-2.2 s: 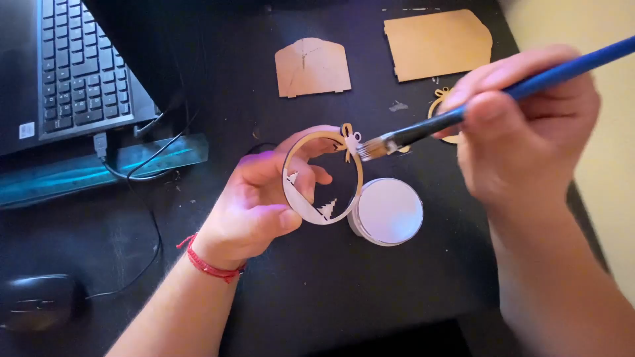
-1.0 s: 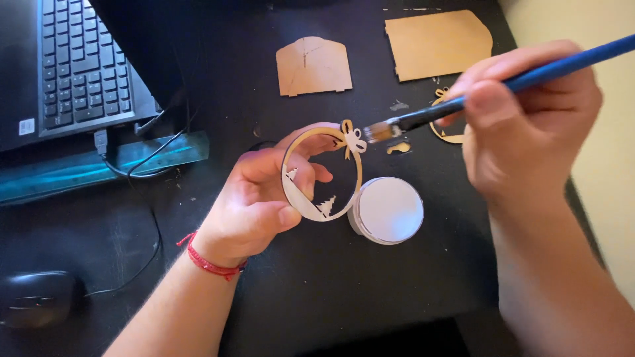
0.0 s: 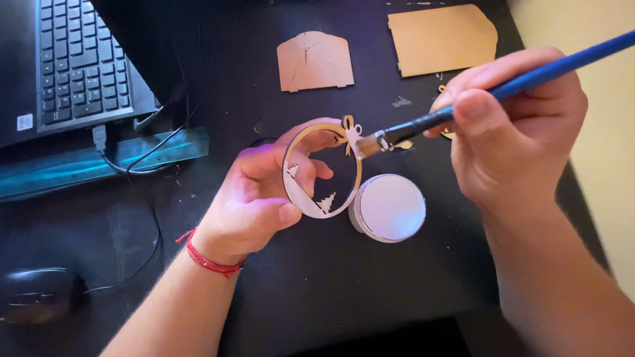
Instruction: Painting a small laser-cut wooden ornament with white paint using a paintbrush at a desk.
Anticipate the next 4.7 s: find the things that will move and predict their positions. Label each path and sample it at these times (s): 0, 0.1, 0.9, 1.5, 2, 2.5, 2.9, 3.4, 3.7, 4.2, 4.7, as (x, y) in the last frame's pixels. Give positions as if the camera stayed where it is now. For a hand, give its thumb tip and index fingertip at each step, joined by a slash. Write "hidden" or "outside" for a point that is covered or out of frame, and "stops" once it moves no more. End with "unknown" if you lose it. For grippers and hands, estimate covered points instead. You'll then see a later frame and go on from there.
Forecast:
round wooden ornament with bow and trees: (322, 170) (323, 168) (311, 159) (305, 154) (307, 156) (311, 160) (312, 160) (312, 160) (311, 160) (313, 160) (334, 165)
blue-handled paintbrush: (498, 93) (502, 90) (506, 100) (502, 189) (512, 161) (491, 123) (491, 125) (483, 130) (492, 125) (488, 128) (485, 150)
left hand: (307, 201)/(311, 199) (307, 198)/(310, 197) (284, 188)/(300, 185) (278, 189)/(293, 180) (281, 195)/(295, 177) (285, 198)/(301, 186) (287, 191)/(308, 179) (288, 192)/(304, 185) (286, 195)/(302, 183) (287, 201)/(304, 182) (321, 208)/(327, 192)
right hand: (463, 92)/(475, 81) (468, 82)/(483, 76) (492, 122)/(508, 79) (420, 215)/(421, 209) (536, 167)/(565, 144) (498, 133)/(527, 101) (505, 133)/(531, 103) (478, 141)/(508, 112) (508, 130)/(536, 106) (495, 137)/(525, 108) (497, 153)/(526, 141)

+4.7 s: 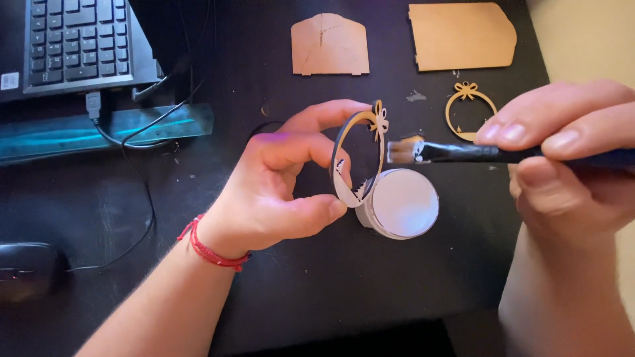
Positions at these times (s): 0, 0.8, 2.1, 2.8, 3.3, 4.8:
blue-handled paintbrush: (516, 155) (514, 146) (506, 142) (502, 190) stops
left hand: (339, 203)/(348, 186) (339, 203)/(352, 190) (343, 209)/(354, 192) (349, 209)/(346, 196) (357, 202)/(350, 190) (355, 202)/(350, 189)
right hand: (529, 158)/(563, 148) (519, 142)/(540, 122) (501, 137)/(528, 125) (490, 194)/(515, 193) (450, 184)/(469, 173) (457, 185)/(482, 177)

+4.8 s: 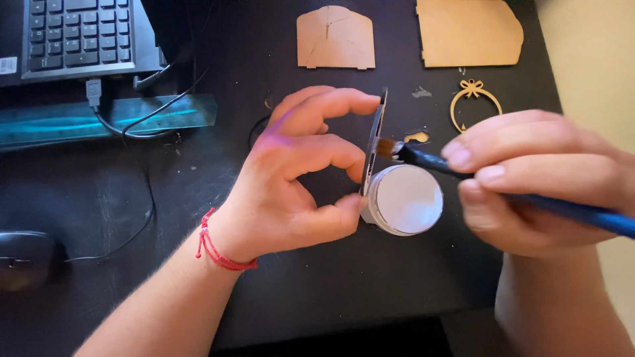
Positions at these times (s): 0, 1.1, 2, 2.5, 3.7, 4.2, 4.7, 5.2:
blue-handled paintbrush: (508, 189) (509, 191) (508, 199) (511, 185) (516, 183) (513, 193) (516, 177) (519, 202)
left hand: (361, 196)/(356, 183) (355, 191)/(355, 177) (355, 191)/(351, 178) (355, 194)/(351, 181) (355, 192)/(355, 178) (349, 189)/(363, 170) (350, 190)/(360, 172) (350, 184)/(354, 169)
right hand: (465, 181)/(491, 174) (458, 178)/(479, 174) (459, 181)/(477, 176) (477, 169)/(509, 174) (483, 168)/(513, 176) (479, 181)/(508, 183) (474, 161)/(504, 161) (464, 181)/(488, 177)

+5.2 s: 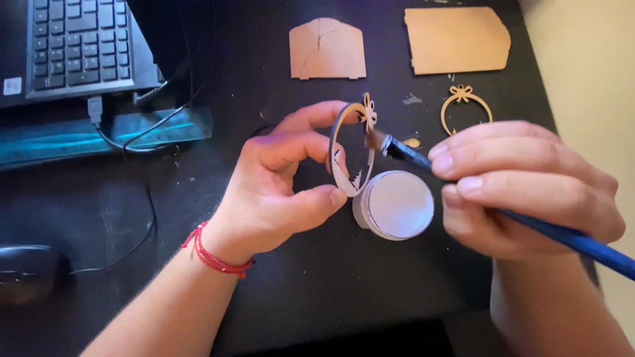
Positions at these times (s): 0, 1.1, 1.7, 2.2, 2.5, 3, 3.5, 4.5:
round wooden ornament with bow and trees: (352, 148) (346, 147) (347, 155) (350, 159) (347, 158) (350, 157) (363, 164) (357, 160)
blue-handled paintbrush: (499, 206) (529, 165) (525, 158) (525, 143) (517, 143) (514, 173) (504, 192) (505, 184)
left hand: (341, 192)/(344, 178) (330, 191)/(335, 178) (323, 186)/(333, 181) (326, 193)/(333, 192) (322, 196)/(337, 182) (331, 195)/(338, 184) (346, 208)/(354, 191) (344, 201)/(353, 187)
right hand: (448, 187)/(469, 183) (576, 175)/(581, 151) (549, 167)/(577, 154) (548, 139)/(569, 128) (520, 140)/(543, 128) (506, 171)/(536, 164) (464, 173)/(481, 176) (473, 168)/(493, 170)

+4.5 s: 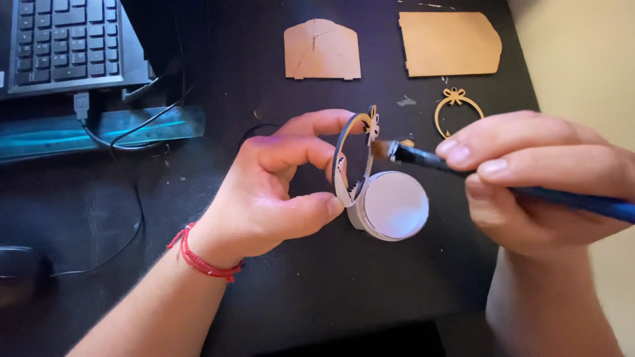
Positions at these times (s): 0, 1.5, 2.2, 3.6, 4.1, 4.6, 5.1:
round wooden ornament with bow and trees: (353, 159) (359, 162) (347, 156) (333, 148) (335, 151) (346, 161) (348, 164)
blue-handled paintbrush: (502, 183) (499, 184) (541, 152) (533, 180) (535, 182) (527, 166) (527, 165)
left hand: (340, 200)/(349, 186) (339, 204)/(353, 189) (325, 189)/(334, 185) (303, 183)/(317, 170) (307, 181)/(330, 170) (315, 190)/(338, 177) (316, 191)/(340, 177)
right hand: (470, 168)/(490, 170) (467, 166)/(486, 170) (544, 149)/(570, 139) (435, 202)/(442, 197) (545, 185)/(554, 167) (524, 183)/(550, 162) (532, 170)/(551, 156)

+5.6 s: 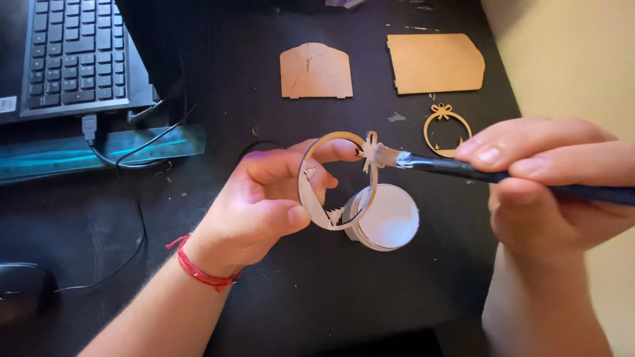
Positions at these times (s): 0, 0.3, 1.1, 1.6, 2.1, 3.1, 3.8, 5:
round wooden ornament with bow and trees: (338, 180) (337, 180) (335, 180) (337, 181) (338, 185) (331, 179) (322, 171) (326, 169)
blue-handled paintbrush: (506, 178) (501, 180) (507, 170) (516, 142) (507, 142) (516, 132) (564, 113) (620, 107)
left hand: (308, 204)/(333, 193) (309, 206)/(332, 191) (304, 202)/(330, 189) (305, 201)/(332, 191) (304, 211)/(334, 193) (300, 200)/(318, 196) (298, 190)/(332, 169) (302, 188)/(322, 181)
right hand: (513, 181)/(530, 172) (495, 183)/(513, 172) (504, 175)/(523, 160) (555, 143)/(555, 126) (537, 152)/(547, 127) (519, 133)/(527, 111) (567, 121)/(549, 98) (602, 122)/(569, 106)

